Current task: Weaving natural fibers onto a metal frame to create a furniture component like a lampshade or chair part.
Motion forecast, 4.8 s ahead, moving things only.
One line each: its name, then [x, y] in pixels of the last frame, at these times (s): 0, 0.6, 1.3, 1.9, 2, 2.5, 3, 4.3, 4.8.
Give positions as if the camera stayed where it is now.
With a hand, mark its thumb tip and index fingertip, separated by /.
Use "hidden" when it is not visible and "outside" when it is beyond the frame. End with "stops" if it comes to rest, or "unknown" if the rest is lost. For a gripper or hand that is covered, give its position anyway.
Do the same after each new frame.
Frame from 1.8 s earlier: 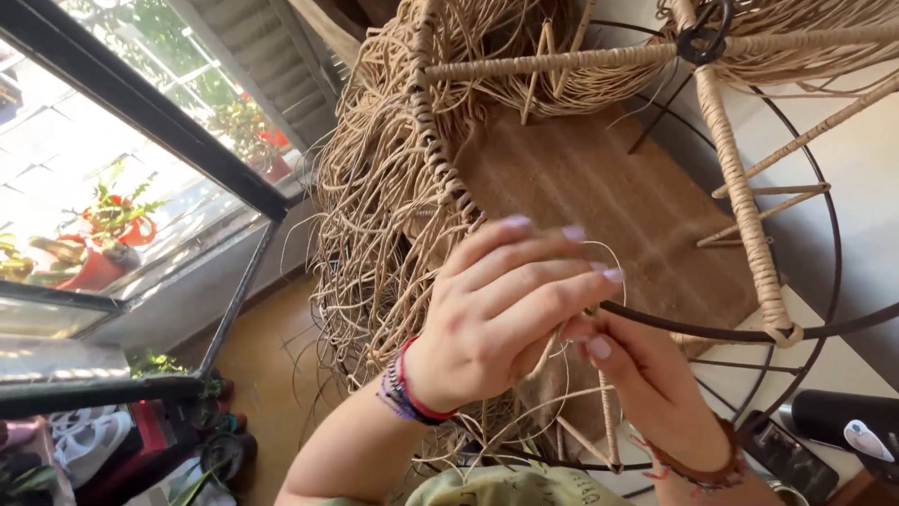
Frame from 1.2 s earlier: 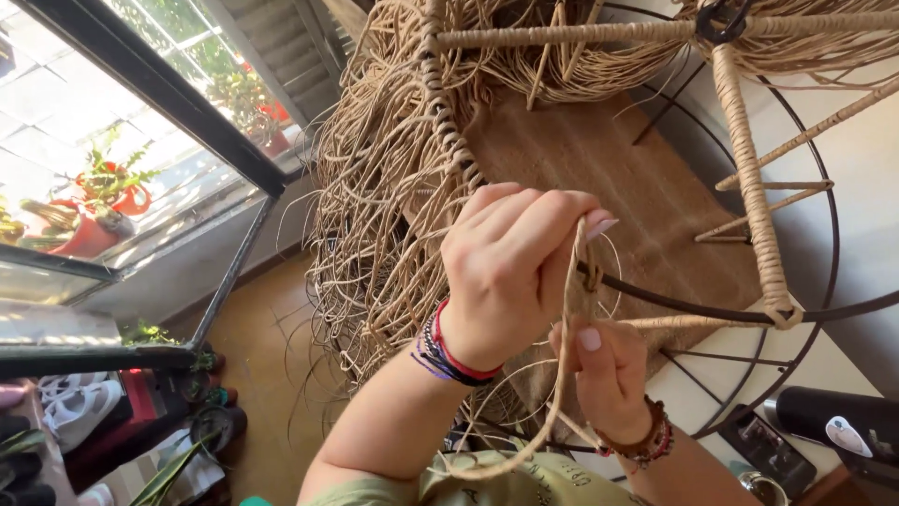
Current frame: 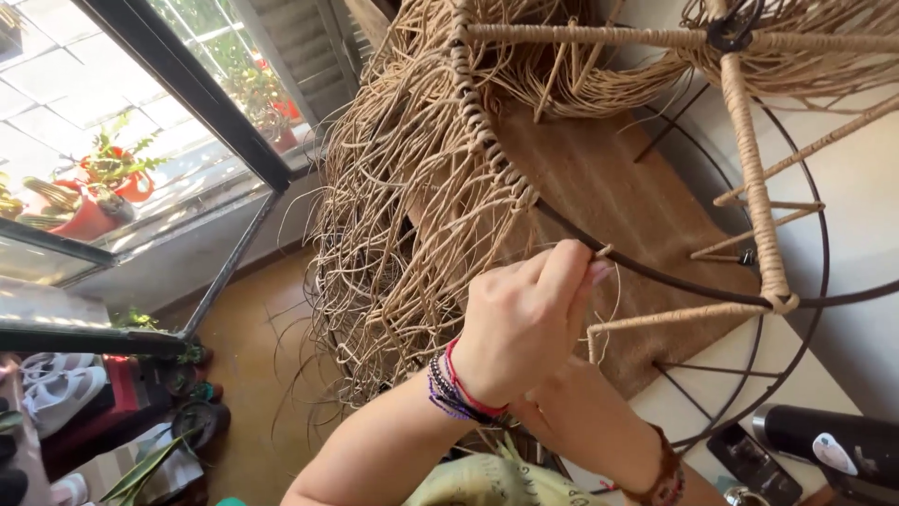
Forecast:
tan fiber cord: [597, 260] [478, 279] [473, 230] [493, 221] [495, 220] [506, 216] [501, 222] hidden hidden
left hand: [601, 267]/[571, 288] [394, 261]/[397, 291] [485, 174]/[493, 153] [511, 190]/[526, 178] [500, 171]/[507, 165] [417, 176]/[422, 100] [440, 286]/[453, 264] outside outside
right hand: [507, 396]/[537, 408] [555, 283]/[595, 243] [569, 276]/[602, 285] [593, 280]/[609, 278] [584, 278]/[600, 277] [593, 256]/[607, 261] [518, 274]/[599, 235] outside outside

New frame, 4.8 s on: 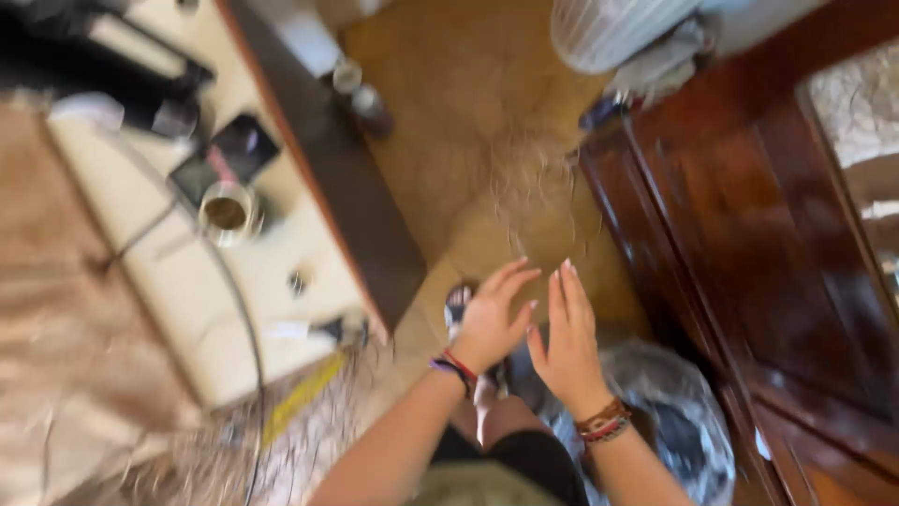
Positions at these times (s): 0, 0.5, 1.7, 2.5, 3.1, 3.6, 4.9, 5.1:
tan fiber cord: [531, 183] [519, 158] [524, 245] [581, 213] [633, 255] [557, 91] [552, 146] [579, 191]
left hand: [530, 305]/[539, 271] [509, 187]/[512, 178] [469, 201]/[478, 204] [539, 101]/[568, 89] [552, 279]/[545, 288] [557, 101]/[597, 110] [572, 172]/[621, 179] [590, 210]/[613, 237]
right hand: [531, 324]/[552, 276] [531, 196]/[540, 164] [589, 188]/[575, 189] [604, 259]/[609, 289] [690, 106]/[648, 130] [605, 261]/[588, 267] [587, 298]/[575, 298] [653, 254]/[605, 195]

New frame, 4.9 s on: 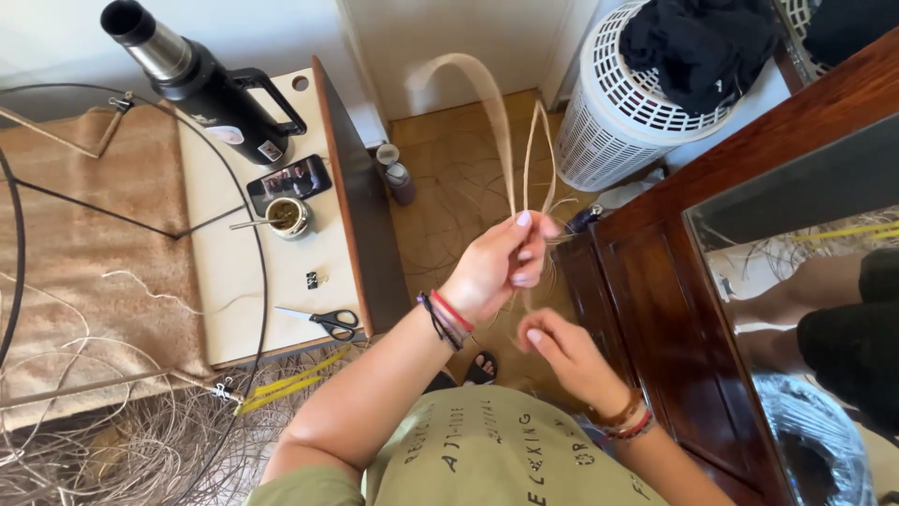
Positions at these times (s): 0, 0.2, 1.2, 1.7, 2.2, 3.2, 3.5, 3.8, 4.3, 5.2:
tan fiber cord: [517, 204] [531, 237] [530, 259] [529, 268] [499, 255] [523, 263] [485, 297] [407, 332] [290, 458] [239, 471]
left hand: [524, 217]/[556, 228] [539, 253]/[553, 276] [551, 308]/[550, 310] [495, 190]/[514, 199] [487, 194]/[510, 203] [477, 264]/[502, 243] [387, 252]/[428, 240] [363, 332]/[401, 284] [210, 488]/[265, 453] outside/[192, 504]
right hand: [532, 327]/[524, 329] [572, 282]/[549, 243] [575, 257]/[539, 252] [553, 329]/[538, 334] [542, 322]/[519, 320] [537, 288]/[516, 308] [512, 318]/[495, 339] [440, 353]/[457, 383] [341, 457]/[345, 476] [308, 452]/[311, 442]

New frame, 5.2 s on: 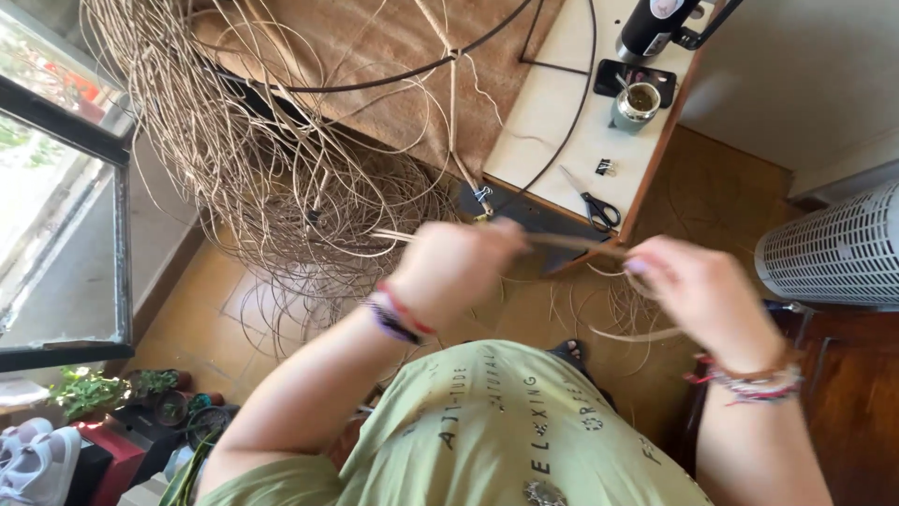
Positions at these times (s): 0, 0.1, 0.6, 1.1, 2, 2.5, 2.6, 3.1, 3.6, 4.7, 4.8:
tan fiber cord: [569, 243] [570, 229] [551, 263] [540, 268] [514, 267] [508, 234] [522, 265] [524, 252] [498, 235] [475, 238] [489, 261]
left hand: [492, 251]/[511, 241] [437, 226]/[449, 225] [509, 276]/[507, 277] [541, 286]/[538, 250] [405, 300]/[421, 222] [407, 253]/[404, 242] [492, 288]/[480, 207] [446, 282]/[438, 201] [382, 260]/[377, 260] [400, 258]/[400, 248] [487, 317]/[490, 210]
right hand: [637, 269]/[630, 266] [688, 260]/[680, 256] [588, 271]/[584, 269] [552, 271]/[541, 266] [622, 266]/[613, 273] [621, 262]/[611, 264] [576, 275]/[570, 270] [602, 265]/[592, 263] [614, 262]/[604, 261] [547, 252]/[547, 257] [515, 269]/[518, 270]

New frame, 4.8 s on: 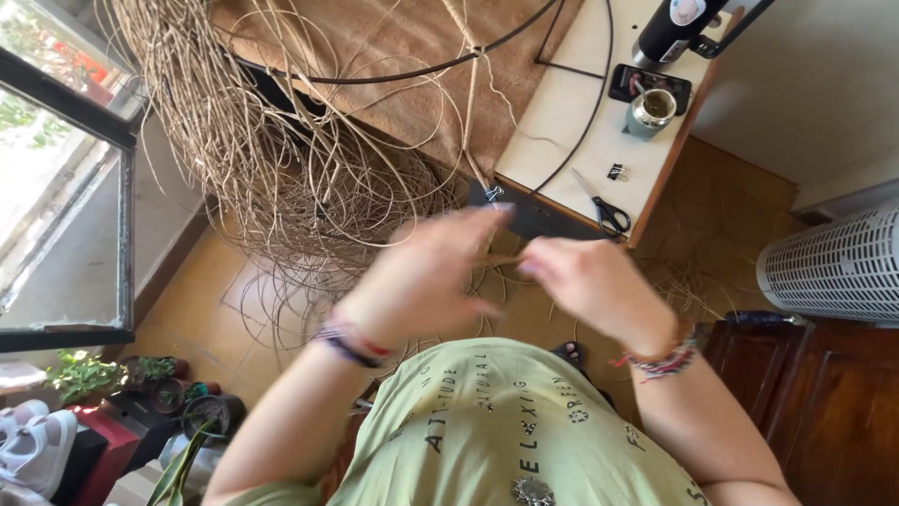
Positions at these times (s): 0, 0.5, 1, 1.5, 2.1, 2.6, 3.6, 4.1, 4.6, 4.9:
tan fiber cord: [503, 260] [504, 238] [517, 188] [435, 129] outside outside outside outside outside outside
left hand: [500, 316]/[507, 208] [457, 229]/[447, 237] [458, 182]/[468, 167] [391, 145]/[390, 127] outside outside outside outside outside outside
right hand: [529, 269]/[531, 270] [554, 243]/[546, 246] [558, 196]/[577, 206] [486, 128]/[495, 131] outside outside outside outside outside outside

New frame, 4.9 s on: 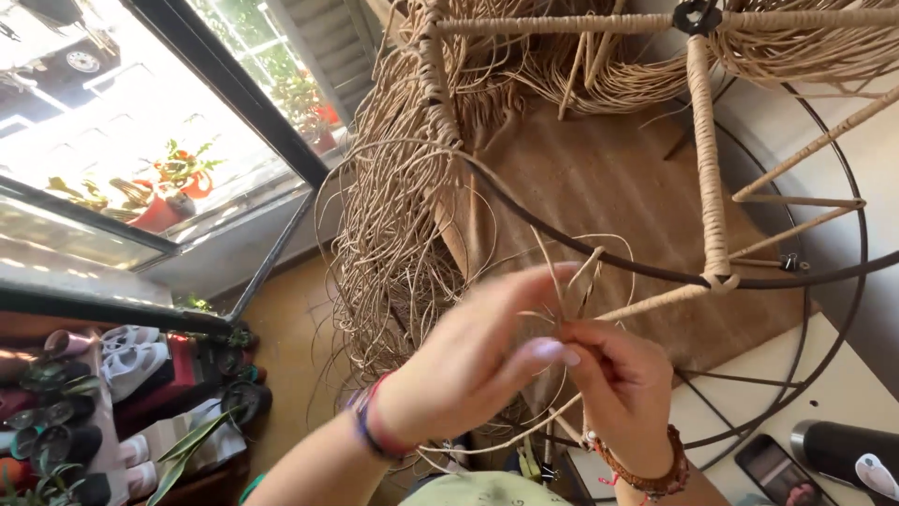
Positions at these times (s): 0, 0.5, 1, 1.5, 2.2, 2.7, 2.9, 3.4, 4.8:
tan fiber cord: [565, 309] [559, 327] [557, 303] [569, 308] [581, 323] [582, 322] [577, 317] [573, 316] [573, 310]
left hand: [558, 349]/[568, 269] [470, 355]/[452, 374] [520, 322]/[489, 338] [564, 329]/[524, 341] [575, 347]/[556, 345] [572, 351]/[573, 347] [548, 305]/[545, 295] [526, 345]/[528, 353] [528, 447]/[503, 410]
right hand: [567, 348]/[557, 338] [585, 335]/[577, 326] [585, 328]/[576, 321] [591, 334]/[582, 335] [597, 350]/[597, 336] [599, 349]/[603, 339] [596, 336]/[603, 328] [590, 332]/[599, 329] [589, 320]/[599, 327]

